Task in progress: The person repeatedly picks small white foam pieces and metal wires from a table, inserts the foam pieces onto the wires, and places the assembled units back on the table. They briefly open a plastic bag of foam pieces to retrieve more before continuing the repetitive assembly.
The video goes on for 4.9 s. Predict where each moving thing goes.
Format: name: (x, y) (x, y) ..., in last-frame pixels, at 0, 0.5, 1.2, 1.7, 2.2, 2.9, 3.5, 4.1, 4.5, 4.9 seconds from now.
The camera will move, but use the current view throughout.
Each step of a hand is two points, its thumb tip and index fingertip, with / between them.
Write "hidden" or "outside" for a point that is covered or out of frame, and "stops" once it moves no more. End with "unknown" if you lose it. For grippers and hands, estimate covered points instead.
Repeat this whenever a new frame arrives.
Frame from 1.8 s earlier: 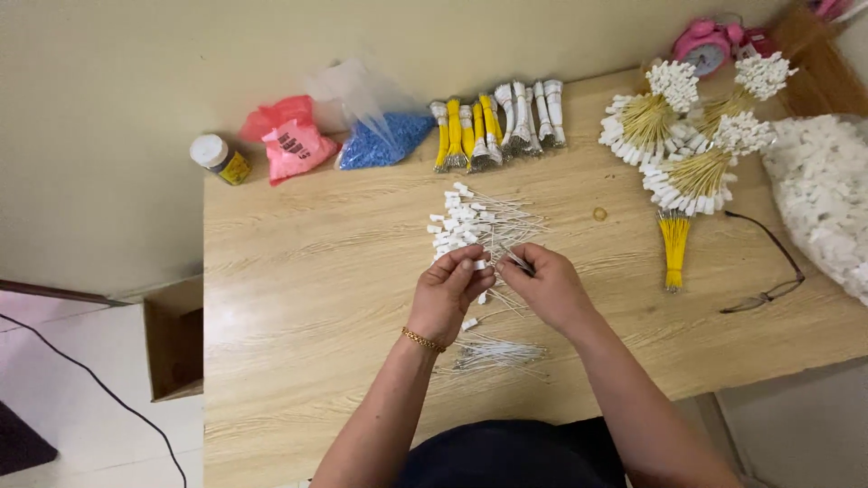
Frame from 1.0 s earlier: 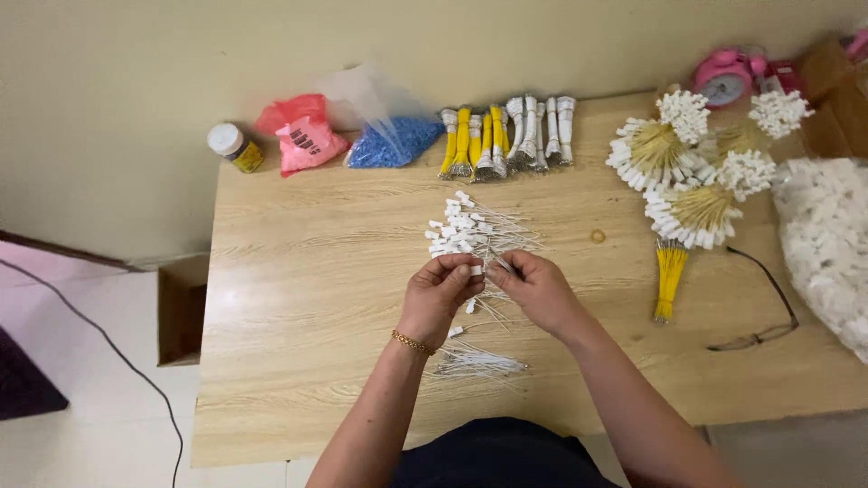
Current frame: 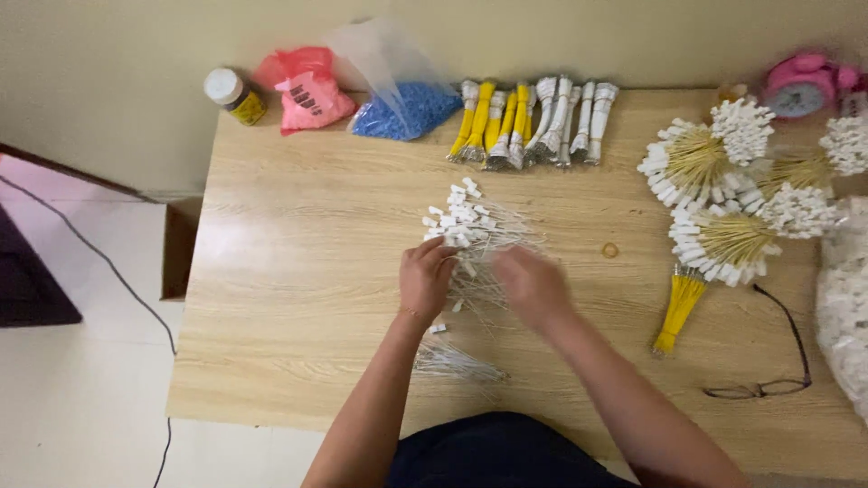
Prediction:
large clear plastic bag of white pieces: (845, 298) (845, 298) outside (818, 316) (595, 301) (189, 334) (252, 344) (284, 357) (249, 296) (235, 249)
small bunch of thin white wires: hidden hidden hidden hidden hidden (357, 232) (424, 317) (430, 333) (358, 174) (294, 95)
left hand: (455, 258)/(455, 249) (458, 383)/(464, 341) (467, 344)/(468, 329) (470, 327)/(474, 310) (448, 337)/(452, 300) (104, 440)/(112, 439) (119, 409)/(105, 409) (265, 273)/(255, 271) (42, 226)/(34, 256) (83, 284)/(65, 322)
right hand: (496, 264)/(493, 264) (463, 290)/(467, 279) outside unknown

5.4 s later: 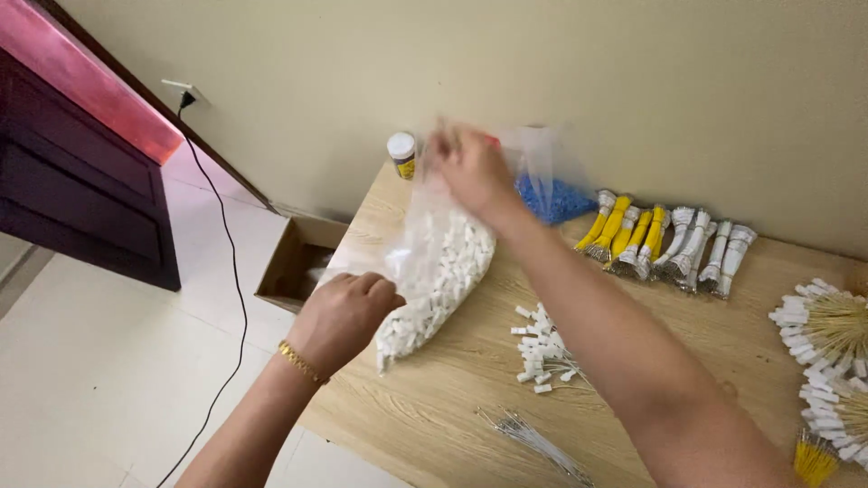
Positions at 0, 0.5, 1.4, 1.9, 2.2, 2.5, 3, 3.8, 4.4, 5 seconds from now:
large clear plastic bag of white pieces: (434, 268) (433, 260) (413, 270) (434, 267) (446, 254) (451, 260) (452, 274) (431, 274) (433, 270) (429, 260)
small bunch of thin white wires: (449, 140) (452, 260) (442, 279) (465, 281) (473, 293) (488, 292) (498, 274) (510, 245) (509, 248) (492, 222)
handful of small white pieces: hidden hidden hidden hidden hidden hidden (426, 235) (451, 345) (468, 350) (455, 358)
left hand: (404, 303)/(387, 303) (410, 304)/(427, 296) (371, 240)/(365, 245) (419, 243)/(419, 233) (437, 275)/(432, 245) (448, 282)/(441, 265) (446, 238)/(437, 235) (470, 356)/(459, 342) (484, 361)/(466, 325) (407, 337)/(360, 311)
right hand: (425, 165)/(430, 152) (433, 279)/(449, 255) (441, 304)/(440, 270) (454, 285)/(456, 269) (462, 306)/(465, 287) (475, 299)/(476, 286) (482, 277)/(485, 266) (491, 254)/(492, 242) (491, 257)/(491, 247) (472, 227)/(469, 222)

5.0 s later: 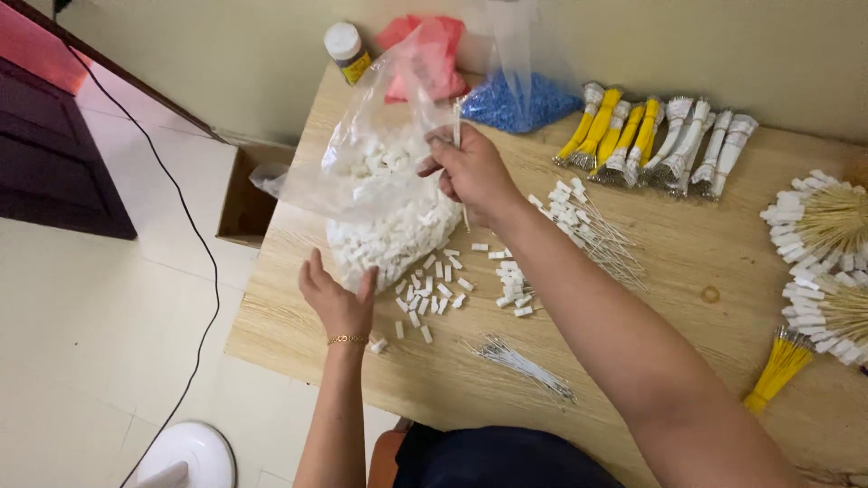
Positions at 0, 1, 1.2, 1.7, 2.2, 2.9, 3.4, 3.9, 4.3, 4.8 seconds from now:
large clear plastic bag of white pieces: (384, 190) (713, 160) outside outside stops
small bunch of thin white wires: (457, 136) hidden hidden hidden hidden (586, 280) (574, 287) (579, 282) (578, 284) (571, 286)
handful of small white pieces: (427, 291) (427, 291) (427, 291) (427, 291) (445, 271) (429, 299) stops
small white piece: hidden hidden hidden hidden hidden (503, 265) (520, 278) (529, 276) (533, 272) (544, 277)
left hand: (376, 274)/(318, 252) (411, 275)/(367, 223) (408, 323)/(358, 277) (442, 329)/(385, 293) (467, 263)/(457, 238) (502, 274)/(500, 255) (511, 286)/(517, 266) (520, 278)/(524, 265) (526, 272)/(529, 260) (531, 276)/(533, 268)
right hand: (433, 143)/(429, 137) outside outside (714, 229)/(699, 212) (686, 290)/(673, 262) (559, 282)/(557, 273) (554, 295)/(559, 292) (563, 290)/(562, 290) (564, 291)/(567, 284) (559, 287)/(563, 282)

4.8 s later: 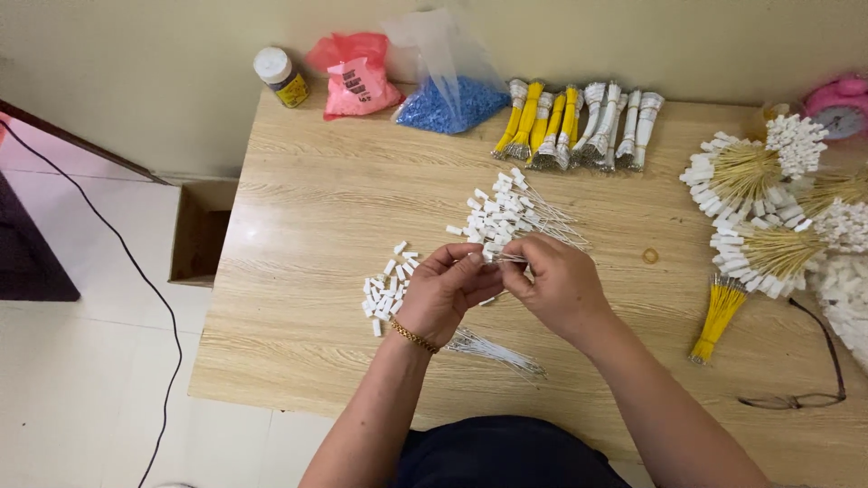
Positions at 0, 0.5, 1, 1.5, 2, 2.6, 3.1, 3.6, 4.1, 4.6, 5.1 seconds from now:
small bunch of thin white wires: (513, 258) (514, 241) (525, 225) (528, 243) (522, 249) (522, 242) (523, 244) (517, 253) (513, 235) (523, 225) (535, 237)
left hand: (478, 256)/(479, 248) (438, 240)/(426, 223) (403, 254)/(399, 251) (478, 250)/(474, 237) (477, 249)/(479, 245) (473, 248)/(471, 226) (476, 250)/(473, 235) (481, 253)/(477, 240) (421, 247)/(418, 231) (384, 263)/(390, 256) (390, 263)/(390, 255)
right hand: (502, 260)/(505, 256) (510, 245)/(514, 244) (523, 230)/(517, 232) (510, 249)/(508, 244) (498, 256)/(500, 246) (507, 254)/(506, 250) (510, 253)/(506, 252) (501, 253)/(503, 256) (507, 244)/(505, 243) (520, 231)/(514, 228) (512, 239)/(509, 232)

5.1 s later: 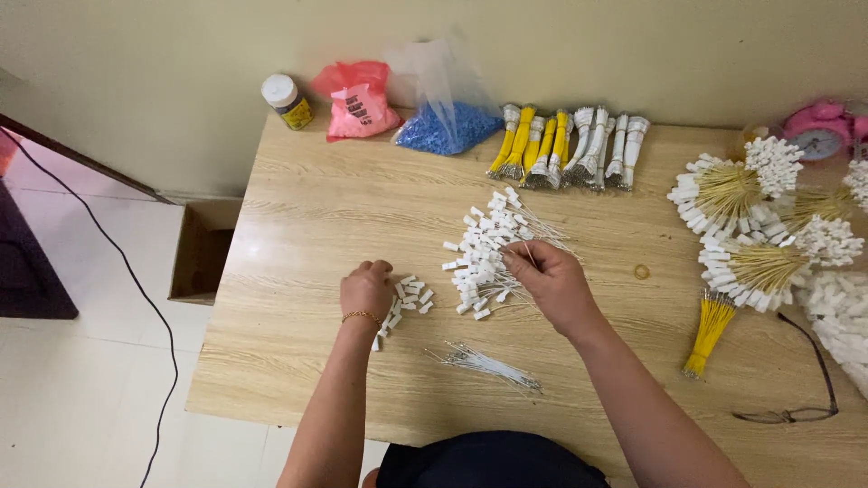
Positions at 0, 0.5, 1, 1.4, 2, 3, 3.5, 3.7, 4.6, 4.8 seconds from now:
small bunch of thin white wires: (528, 255) (516, 260) (511, 260) (513, 261) (526, 256) (513, 261) (513, 270) (522, 283) (524, 297) (518, 292)
small white piece: hidden (456, 252) (471, 258) (474, 257) (470, 256) (477, 258) (478, 266) (481, 277) (500, 292) (497, 288)
left hand: (390, 282)/(390, 273) (451, 256)/(447, 242) (465, 265)/(460, 253) (467, 264)/(463, 251) (463, 262)/(460, 249) (468, 262)/(464, 250) (468, 272)/(465, 258) (471, 282)/(471, 264) (488, 290)/(488, 276) (486, 289)/(486, 277)
right hand: (505, 257)/(503, 250) (498, 262)/(494, 268) (494, 262)/(496, 267) (499, 262)/(500, 267) (510, 261)/(512, 266) (504, 263)/(503, 262) (507, 278)/(507, 272) (516, 289)/(513, 286) (518, 296)/(521, 297) (513, 293)/(516, 296)

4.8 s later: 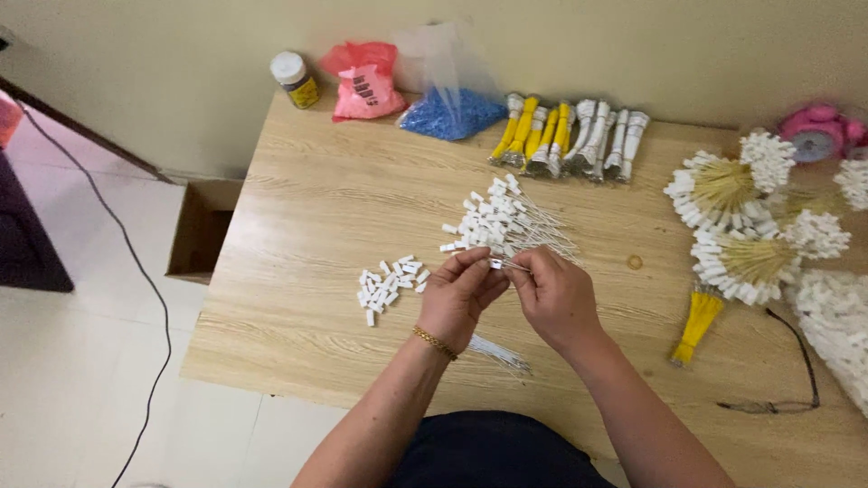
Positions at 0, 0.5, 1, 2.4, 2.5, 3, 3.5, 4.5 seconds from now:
left hand: (485, 265)/(486, 253) (420, 265)/(420, 251) (426, 283)/(425, 276) (487, 258)/(492, 260) (488, 258)/(492, 259) (468, 248)/(472, 242) (474, 251)/(475, 260) (427, 283)/(420, 276)

